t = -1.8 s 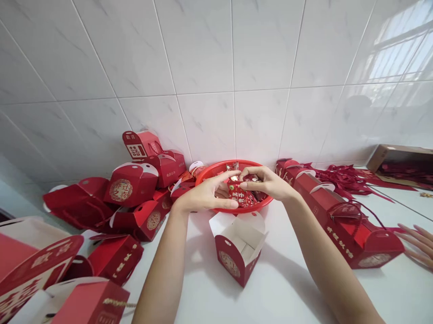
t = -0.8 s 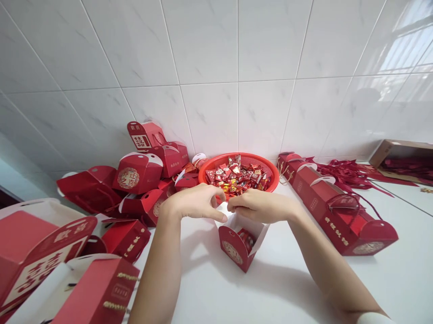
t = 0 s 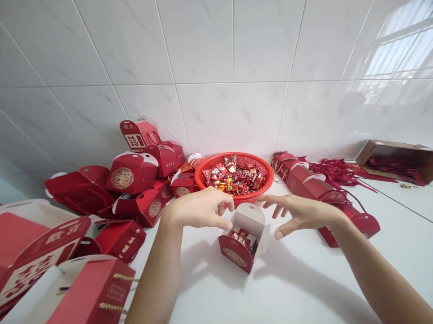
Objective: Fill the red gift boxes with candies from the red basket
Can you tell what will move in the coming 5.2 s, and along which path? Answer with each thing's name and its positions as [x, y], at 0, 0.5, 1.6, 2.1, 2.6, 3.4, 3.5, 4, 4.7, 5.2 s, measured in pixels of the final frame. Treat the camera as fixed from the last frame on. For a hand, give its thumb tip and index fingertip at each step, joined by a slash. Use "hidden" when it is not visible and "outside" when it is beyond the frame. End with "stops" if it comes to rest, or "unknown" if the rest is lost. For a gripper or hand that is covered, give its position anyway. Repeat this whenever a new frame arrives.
red gift box with round gold emblem: [242, 240] [243, 253] [249, 252] [255, 246] [258, 245] [376, 272] [406, 274] [379, 262] [395, 266] [395, 266]
left hand: [232, 229]/[233, 216] [250, 256]/[241, 237] [247, 227]/[238, 222] [245, 221]/[238, 222] [249, 220]/[246, 227] [244, 214]/[248, 216] [245, 213]/[248, 217] [247, 214]/[248, 220] [244, 215]/[245, 222] [189, 216]/[191, 216]
right hand: [270, 235]/[252, 205] [252, 227]/[246, 209] [259, 225]/[252, 222] [254, 232]/[251, 218] [248, 241]/[251, 222] [388, 280]/[381, 248] [408, 278]/[408, 253] [377, 261]/[374, 238] [306, 276]/[299, 257] [266, 279]/[259, 279]

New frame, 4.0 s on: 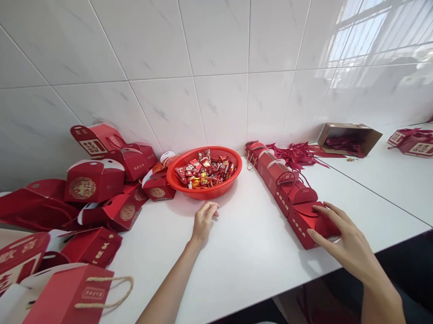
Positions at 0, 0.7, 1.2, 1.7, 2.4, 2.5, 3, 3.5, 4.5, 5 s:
pinkish-red gift box with rope handles: [61, 297] [61, 297] [61, 297] [86, 304] [204, 221] [202, 220] [204, 217] [203, 219] [210, 224] [210, 224]
left hand: [216, 205]/[218, 209] [213, 206]/[215, 212] [152, 216]/[155, 215] [89, 282]/[81, 266] [212, 220]/[215, 227] [214, 213]/[218, 218] [208, 202]/[216, 196] [196, 207]/[201, 199] [204, 183]/[206, 182] unknown
right hand: [311, 224]/[312, 207] [257, 245]/[252, 232] [229, 254]/[225, 256] [230, 258]/[225, 261] [241, 230]/[238, 232] [243, 229]/[240, 232] [246, 229]/[243, 232] [210, 203]/[204, 202] [220, 170]/[217, 170] [220, 168]/[217, 168]

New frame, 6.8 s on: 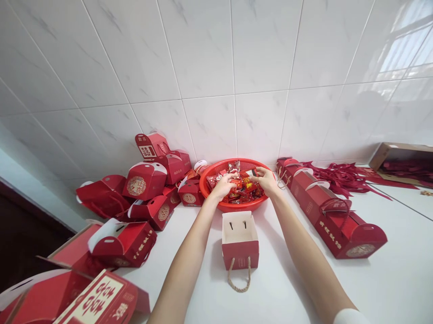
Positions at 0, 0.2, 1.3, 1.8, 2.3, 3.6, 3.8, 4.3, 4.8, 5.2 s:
pinkish-red gift box with rope handles: [240, 242] [240, 242] [240, 242] [240, 242] [240, 242] [240, 242] [240, 242] [241, 243] [241, 239] [239, 233]
bunch of red and white wrapped candies: hidden hidden [238, 182] [236, 175] [235, 171] [234, 183] [237, 209] [238, 239] hidden hidden
bunch of red and gold candy packets: [252, 177] [252, 176] [255, 168] [258, 167] [257, 168] [255, 166] [254, 170] [245, 202] [235, 230] [235, 230]
left hand: [237, 187]/[242, 176] [236, 188]/[241, 175] [238, 190]/[245, 183] [242, 177]/[243, 174] [240, 173]/[237, 170] [239, 185]/[240, 174] [234, 208]/[239, 196] [228, 223]/[229, 225] [220, 226]/[229, 213] [220, 222]/[230, 212]
right hand: [248, 178]/[250, 171] [248, 175]/[253, 172] [249, 169]/[254, 165] [252, 168]/[257, 164] [249, 171]/[252, 166] [252, 163]/[250, 163] [248, 167]/[247, 166] [236, 201]/[234, 195] [239, 212]/[231, 207] [251, 177]/[249, 178]

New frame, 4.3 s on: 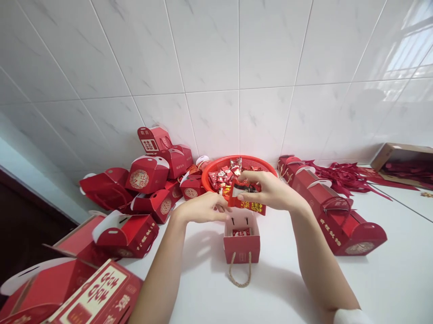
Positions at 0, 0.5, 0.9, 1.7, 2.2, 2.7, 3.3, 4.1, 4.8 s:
pinkish-red gift box with rope handles: [242, 238] [242, 234] [240, 228] stops
bunch of red and gold candy packets: [248, 198] [237, 225] stops
small handful of red wrapped candies: hidden hidden hidden [245, 190] [243, 189] [247, 182] [248, 181] [247, 180] [247, 184]
left hand: [230, 218]/[231, 220] [222, 220]/[231, 208] [222, 217]/[232, 208] [232, 194]/[236, 193] [232, 194]/[237, 194] [235, 190]/[237, 187] [233, 197]/[237, 194] [241, 185]/[241, 182] [237, 172]/[235, 174]
right hand: [239, 196]/[238, 191] [241, 207]/[233, 203] [253, 174]/[251, 175] [246, 199]/[239, 196] [246, 198]/[239, 192] [238, 183]/[239, 180] [247, 180]/[244, 180] [241, 178]/[241, 182] [235, 186]/[235, 188]

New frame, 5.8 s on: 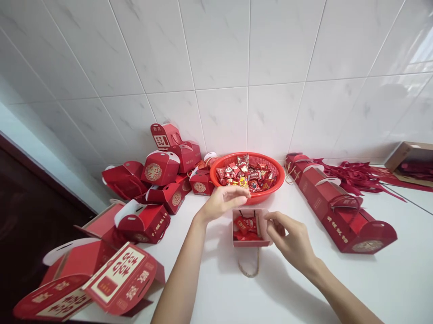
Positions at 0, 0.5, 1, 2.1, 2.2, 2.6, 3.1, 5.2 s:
pinkish-red gift box with rope handles: [249, 229] [254, 231] [251, 231] [251, 235] [253, 235] [257, 238] [269, 242] [356, 190]
left hand: [249, 200]/[250, 197] [247, 221]/[248, 213] [257, 225]/[252, 203] [251, 217]/[244, 214] [252, 218]/[244, 213] [259, 223]/[253, 218] [271, 228]/[259, 224] unknown
right hand: [269, 222]/[264, 225] [263, 228]/[262, 209] [259, 224]/[254, 210] [250, 236]/[252, 211] [252, 235]/[254, 211] [261, 225]/[264, 208] [264, 245]/[274, 218] [280, 228]/[272, 215]

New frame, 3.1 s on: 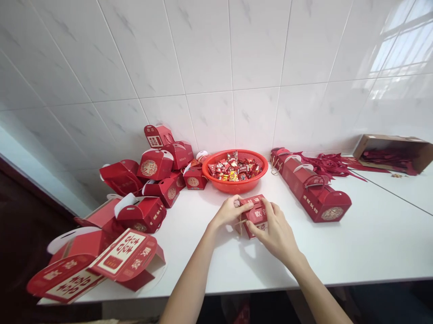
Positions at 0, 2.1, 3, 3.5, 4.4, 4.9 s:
pinkish-red gift box with rope handles: [254, 217] [316, 167] stops
pinkish-red gift box with cream character panel: [129, 258] hidden [233, 211] [240, 209] [237, 215] [237, 206]
right hand: [250, 219]/[257, 197] [260, 201]/[254, 192] [248, 212]/[247, 206] [261, 194]/[260, 200] [251, 216]/[246, 195] [253, 203]/[251, 186]

